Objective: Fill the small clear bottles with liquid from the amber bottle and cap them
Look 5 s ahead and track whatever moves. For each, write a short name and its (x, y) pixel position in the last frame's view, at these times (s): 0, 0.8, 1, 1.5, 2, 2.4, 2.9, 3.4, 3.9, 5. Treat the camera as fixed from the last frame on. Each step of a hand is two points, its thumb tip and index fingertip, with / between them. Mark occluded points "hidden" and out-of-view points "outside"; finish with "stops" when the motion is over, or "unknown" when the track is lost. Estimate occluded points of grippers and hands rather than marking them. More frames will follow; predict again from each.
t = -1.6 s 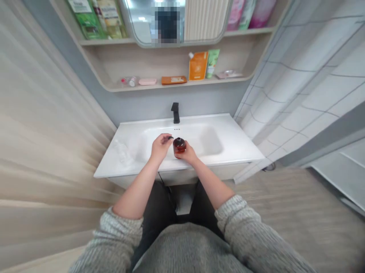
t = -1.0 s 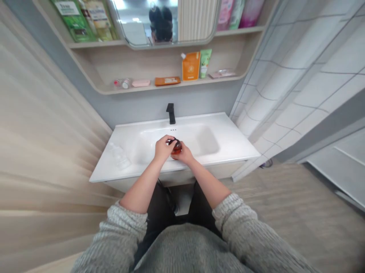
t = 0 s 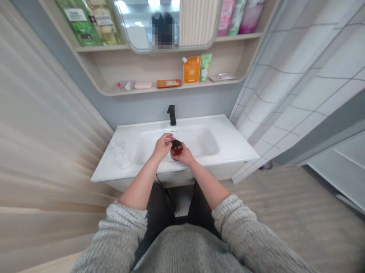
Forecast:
amber bottle: (177, 149) (177, 149) (177, 149) (144, 135) (126, 140) stops
black screw cap: (175, 142) (173, 142) (172, 142) (137, 125) (120, 131) stops
small clear bottle: (124, 162) (124, 162) (124, 162) (124, 162) (124, 162) (124, 162) (124, 162) (123, 158) (171, 154) (172, 153)
left hand: (174, 143)/(173, 136) (176, 143)/(175, 138) (175, 144)/(175, 140) (139, 126)/(138, 122) (121, 131)/(120, 130) (144, 138)/(144, 138) (161, 155)/(160, 159) (131, 157)/(120, 150) (175, 156)/(170, 147) (171, 152)/(166, 143)
right hand: (172, 157)/(176, 146) (172, 157)/(175, 147) (172, 157)/(174, 147) (173, 151)/(177, 140) (174, 152)/(176, 144) (175, 151)/(176, 148) (174, 152)/(177, 154) (174, 152)/(177, 154) (170, 162)/(170, 148) (168, 162)/(171, 150)

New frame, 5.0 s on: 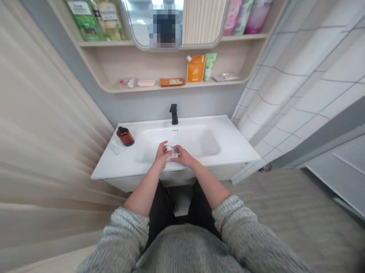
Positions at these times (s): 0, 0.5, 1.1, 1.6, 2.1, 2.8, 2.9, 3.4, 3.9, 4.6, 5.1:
small clear bottle: (174, 153) (173, 154) (173, 155) (173, 154) (173, 154) (173, 153) (174, 153) (174, 153) (174, 153) (180, 151) (238, 147)
translucent white bottle cap: (169, 148) (168, 149) (167, 149) (168, 149) (167, 148) (166, 144) (165, 143) (150, 145) (170, 149) (182, 146) (241, 138)
left hand: (173, 152)/(168, 143) (171, 151)/(168, 144) (171, 152)/(166, 143) (171, 153)/(166, 143) (170, 150)/(166, 144) (169, 145)/(165, 141) (169, 146)/(165, 140) (157, 143)/(152, 142) (171, 144)/(169, 144) (169, 146)/(168, 145) (174, 151)/(173, 152)
right hand: (170, 161)/(173, 150) (170, 162)/(172, 150) (169, 162)/(172, 150) (170, 163)/(172, 150) (170, 163)/(172, 150) (170, 162)/(173, 150) (170, 162)/(173, 150) (171, 161)/(174, 150) (171, 161)/(171, 145) (178, 157)/(180, 141) (236, 144)/(240, 138)

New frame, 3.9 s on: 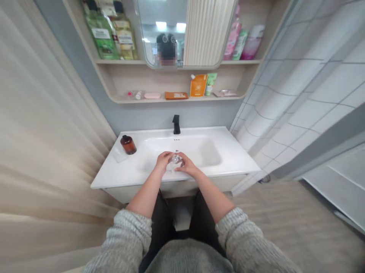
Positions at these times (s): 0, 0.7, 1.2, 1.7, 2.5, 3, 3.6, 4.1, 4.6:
amber bottle: (128, 145) (128, 145) (128, 145) (128, 145) (128, 145) (128, 145) (131, 146) (139, 142) (123, 161)
black screw cap: (124, 137) (124, 137) (124, 137) (124, 137) (124, 137) (124, 137) (130, 136) (134, 135) (117, 151)
small clear bottle: (177, 162) (183, 160) (238, 157) (233, 156) (232, 157) (186, 158) stops
translucent white bottle cap: (173, 158) (185, 155) (241, 149) (236, 152) (237, 152) stops
left hand: (174, 153)/(171, 153) (172, 155)/(170, 154) (176, 160)/(175, 161) (176, 160)/(175, 161) (175, 159)/(174, 161) (172, 157)/(172, 156) (133, 137)/(130, 136) (137, 136)/(135, 136) (122, 152)/(121, 151)
right hand: (174, 171)/(174, 154) (181, 167)/(182, 150) (237, 154)/(240, 149) (232, 154)/(235, 149) (229, 156)/(235, 150) (184, 163)/(189, 154) (182, 163)/(187, 154) stops

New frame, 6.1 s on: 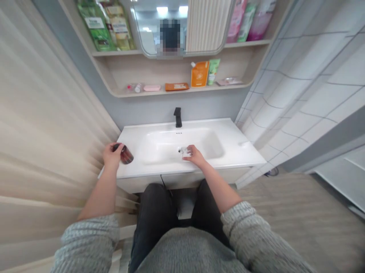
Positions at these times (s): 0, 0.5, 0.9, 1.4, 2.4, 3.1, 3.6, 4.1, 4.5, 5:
amber bottle: (125, 154) (124, 155) (124, 154) (124, 154) (124, 154) (122, 154) (122, 154) (122, 153) (121, 153) (141, 148)
black screw cap: (115, 146) (115, 147) (115, 146) (115, 146) (115, 147) (113, 158) (111, 165) stops

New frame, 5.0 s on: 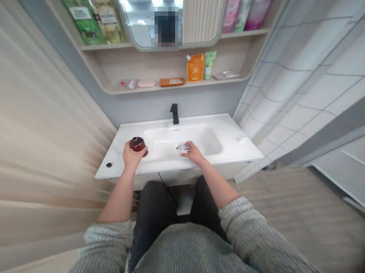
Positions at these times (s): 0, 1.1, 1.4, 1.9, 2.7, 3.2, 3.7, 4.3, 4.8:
amber bottle: (138, 146) (167, 145) stops
left hand: (146, 148)/(133, 141) (171, 150)/(165, 140) (170, 151)/(168, 141) (168, 150)/(168, 141) (166, 149)/(168, 140) stops
right hand: (180, 155)/(185, 146) (176, 152)/(179, 142) (177, 153)/(179, 143) stops

